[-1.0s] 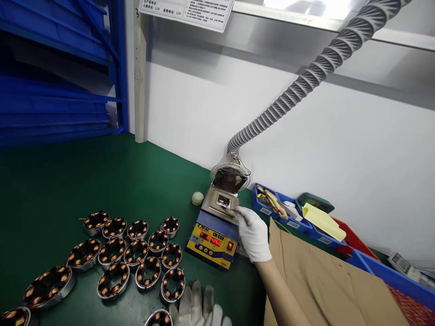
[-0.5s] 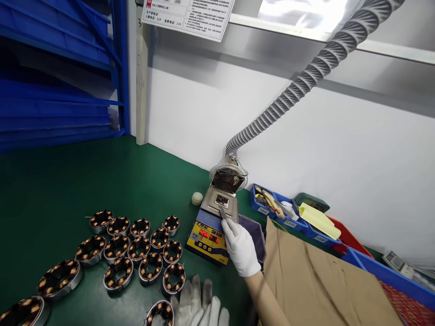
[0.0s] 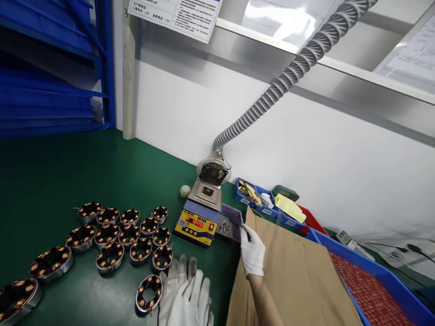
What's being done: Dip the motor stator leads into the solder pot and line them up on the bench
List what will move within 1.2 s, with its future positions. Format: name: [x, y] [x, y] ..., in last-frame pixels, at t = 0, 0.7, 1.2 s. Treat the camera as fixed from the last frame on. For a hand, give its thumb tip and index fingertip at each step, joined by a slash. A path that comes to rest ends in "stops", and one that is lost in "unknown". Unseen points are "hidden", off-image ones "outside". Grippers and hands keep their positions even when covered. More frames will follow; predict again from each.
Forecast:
thin metal scraper: [245, 231] [199, 243] hidden
copper-wound motor stator: [149, 293] [149, 293] outside
left hand: [196, 298]/[208, 273] outside/[162, 303] outside
right hand: [242, 228]/[238, 224] [201, 249]/[199, 242] outside

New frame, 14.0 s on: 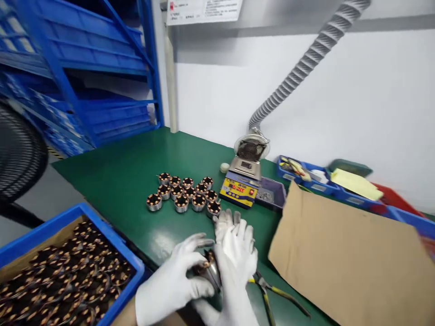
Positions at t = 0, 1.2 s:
copper-wound motor stator: [209, 269] outside
left hand: [208, 283]/[208, 268] [255, 236]/[259, 242]
right hand: [222, 232]/[238, 214] [279, 309]/[240, 297]

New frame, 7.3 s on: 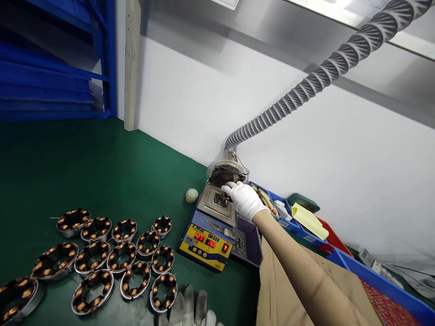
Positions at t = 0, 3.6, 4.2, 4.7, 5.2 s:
copper-wound motor stator: [93, 292] [93, 292] [93, 292] outside hidden

